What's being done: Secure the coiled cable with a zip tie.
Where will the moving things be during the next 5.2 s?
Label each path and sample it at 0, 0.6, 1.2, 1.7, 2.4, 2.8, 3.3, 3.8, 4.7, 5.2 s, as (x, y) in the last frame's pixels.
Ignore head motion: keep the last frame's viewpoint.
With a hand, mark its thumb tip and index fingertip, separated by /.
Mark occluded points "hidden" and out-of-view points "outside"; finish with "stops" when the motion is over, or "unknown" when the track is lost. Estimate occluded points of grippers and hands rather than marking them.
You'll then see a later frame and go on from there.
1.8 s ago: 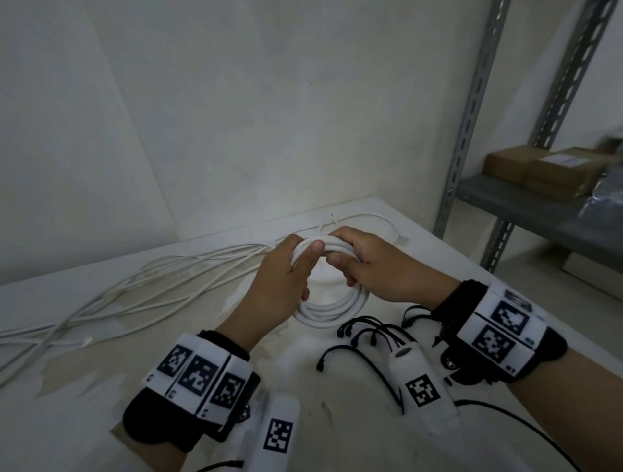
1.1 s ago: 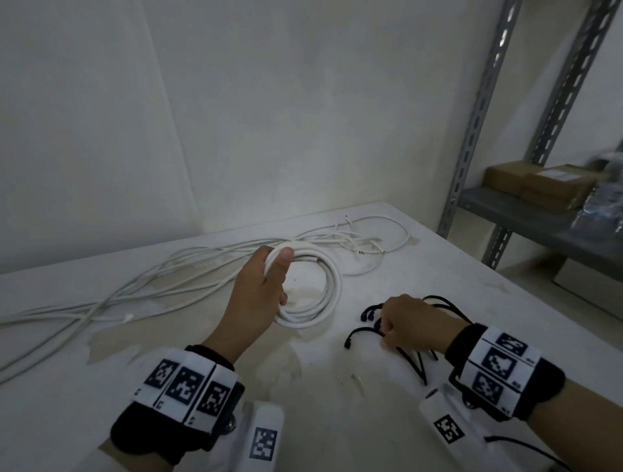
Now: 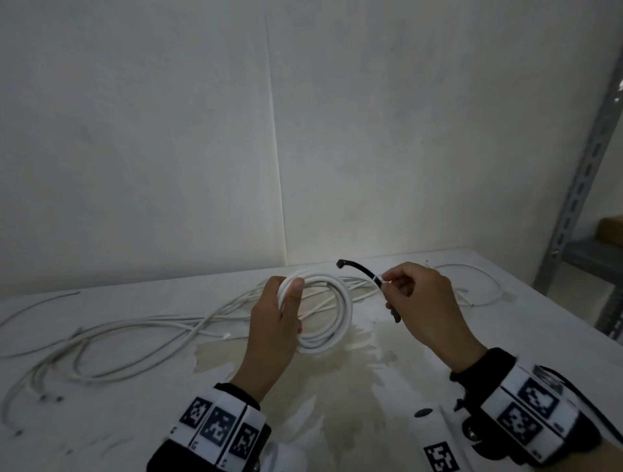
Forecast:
coiled white cable: (315, 312) (317, 313) (319, 315) (316, 314) (326, 322) (331, 329) (331, 331) (335, 334) (347, 336) (344, 329)
black zip tie: (376, 280) (328, 306) (327, 305) (324, 310) (320, 288) (325, 294) (324, 297) (326, 298) (342, 299) (336, 292)
left hand: (298, 281)/(305, 291) (306, 284)/(305, 295) (304, 281)/(312, 290) (298, 277)/(316, 274) (305, 277)/(315, 266) (309, 279)/(322, 275) (308, 282)/(319, 274) (310, 283)/(323, 276) (325, 285)/(335, 274) (325, 282)/(335, 272)
right hand: (386, 284)/(380, 285) (335, 314)/(339, 303) (328, 307)/(336, 303) (322, 313)/(325, 311) (316, 298)/(320, 302) (323, 290)/(320, 302) (322, 291)/(323, 305) (326, 289)/(323, 301) (334, 282)/(337, 297) (347, 265)/(352, 276)

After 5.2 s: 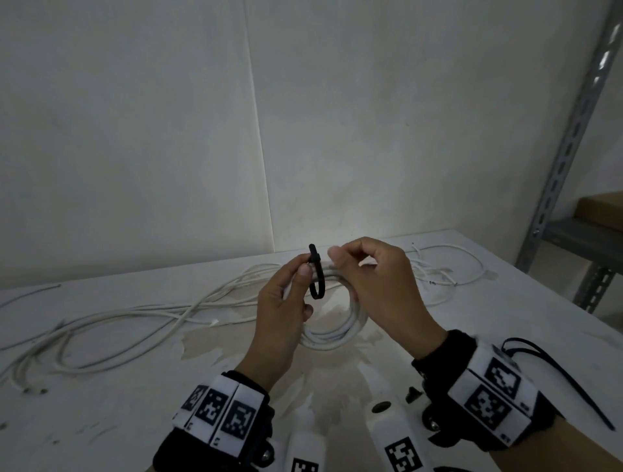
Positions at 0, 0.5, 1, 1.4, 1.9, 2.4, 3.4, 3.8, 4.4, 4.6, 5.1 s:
coiled white cable: (327, 308) (331, 319) (334, 322) (328, 321) (319, 327) (304, 323) (257, 311) (229, 317) (204, 333) (146, 345) (88, 377)
black zip tie: (316, 272) (322, 282) (325, 283) (321, 257) (316, 265) (312, 249) (242, 243) (223, 247) (194, 268) (138, 276) (85, 313)
left hand: (308, 263)/(318, 254) (314, 271)/(324, 263) (326, 278)/(335, 269) (320, 279)/(327, 269) (309, 279)/(316, 277) (306, 278)/(307, 280) (226, 253)/(249, 265) (185, 272)/(212, 309) (171, 295)/(201, 316) (114, 300)/(139, 329) (58, 364)/(82, 343)
right hand: (329, 245)/(333, 256) (314, 266)/(316, 273) (322, 262)/(320, 272) (309, 262)/(311, 264) (304, 260)/(311, 269) (299, 251)/(304, 257) (273, 260)/(263, 291) (259, 251)/(243, 288) (231, 265)/(217, 309) (177, 297)/(165, 327) (114, 330)/(107, 334)

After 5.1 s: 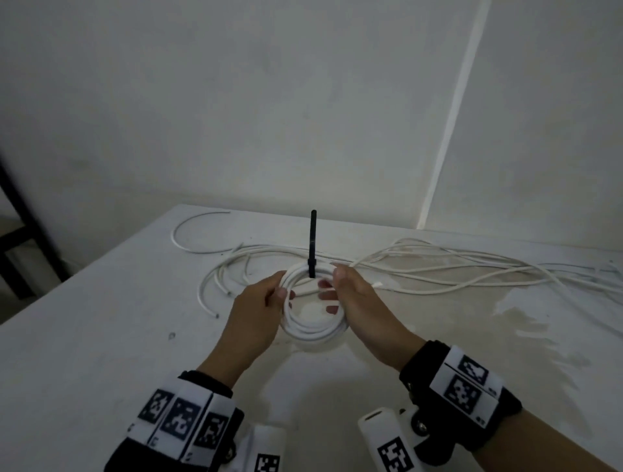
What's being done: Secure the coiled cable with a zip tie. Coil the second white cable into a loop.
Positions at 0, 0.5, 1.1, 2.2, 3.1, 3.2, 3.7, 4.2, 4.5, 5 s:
coiled white cable: (313, 303) (235, 312) (135, 326) (123, 324) stops
black zip tie: (312, 244) (251, 257) (161, 280) stops
second white cable: hidden hidden hidden (307, 288) (342, 240) (355, 225) (395, 172) (402, 184) (373, 197) (370, 234)
left hand: (282, 282)/(303, 270) (217, 284)/(232, 278) (115, 299)/(131, 297) (230, 273)/(228, 264) (287, 240)/(284, 247) (300, 222)/(297, 232) (321, 224)/(323, 239) (333, 188)/(349, 209) (334, 178)/(358, 187) (361, 211)/(375, 222)
right hand: (332, 267)/(318, 268) (248, 289)/(267, 269) (278, 303)/(288, 289) (358, 274)/(360, 265) (397, 237)/(396, 239) (415, 228)/(412, 230) (481, 203)/(464, 205) (470, 205)/(472, 212) (424, 258)/(423, 267) (396, 246)/(389, 251)

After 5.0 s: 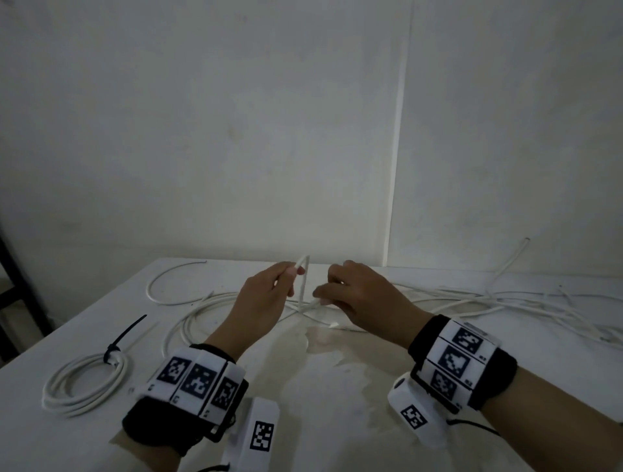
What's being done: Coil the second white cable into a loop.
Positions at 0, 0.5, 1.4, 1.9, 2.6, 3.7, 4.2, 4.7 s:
second white cable: (304, 281) (319, 292) (330, 293) (329, 297) (350, 300) (341, 307) (358, 311) (354, 303)
left hand: (291, 262)/(305, 271) (313, 261)/(326, 290) (302, 261)/(323, 278) (317, 268)/(324, 278) (304, 280)/(320, 289) (317, 287)/(312, 284) (342, 295)/(327, 308) (327, 275)/(338, 301)
right hand: (323, 291)/(321, 296) (322, 270)/(320, 279) (343, 256)/(341, 277) (342, 259)/(336, 274) (363, 261)/(361, 283) (357, 269)/(353, 295) (370, 268)/(373, 293) (369, 267)/(371, 285)

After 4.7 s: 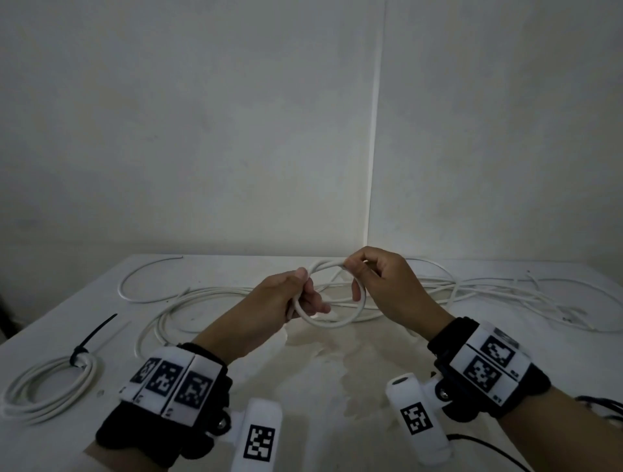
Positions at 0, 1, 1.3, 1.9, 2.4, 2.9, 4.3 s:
second white cable: (330, 294) (260, 269) (263, 271) (297, 270) (317, 302) (332, 298) (281, 266)
left hand: (302, 266)/(313, 292) (234, 237)/(225, 260) (245, 240)/(238, 264) (285, 251)/(291, 283) (306, 259)/(308, 289) (317, 259)/(319, 291) (265, 237)/(274, 260)
right hand: (345, 257)/(346, 275) (348, 265)/(352, 273) (317, 307)/(308, 309) (290, 290)/(291, 294) (320, 257)/(318, 272) (325, 251)/(344, 281) (286, 306)/(294, 310)

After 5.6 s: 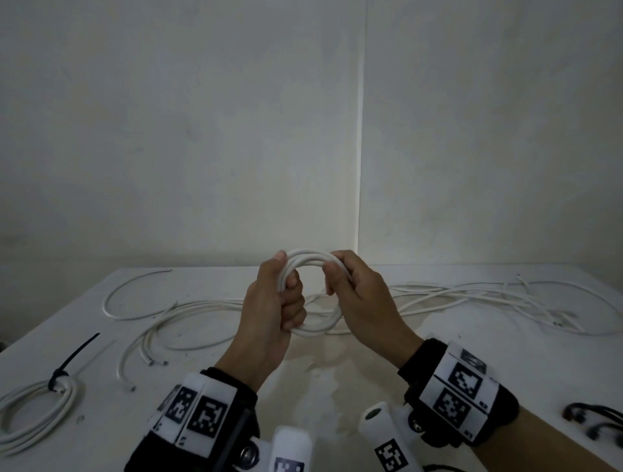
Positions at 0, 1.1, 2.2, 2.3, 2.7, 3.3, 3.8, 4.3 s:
second white cable: (313, 292) (338, 309) (325, 305) (325, 304) (326, 301) (333, 307) (341, 327) (331, 292)
left hand: (282, 251)/(292, 287) (313, 254)/(314, 295) (301, 253)/(298, 288) (300, 253)/(298, 288) (298, 251)/(298, 286) (310, 259)/(312, 294) (341, 266)/(340, 303) (298, 249)/(296, 287)
right hand: (324, 261)/(319, 270) (336, 271)/(323, 273) (346, 258)/(336, 294) (327, 284)/(330, 302) (335, 284)/(330, 299) (339, 243)/(341, 292) (339, 244)/(350, 300) (357, 250)/(324, 279)

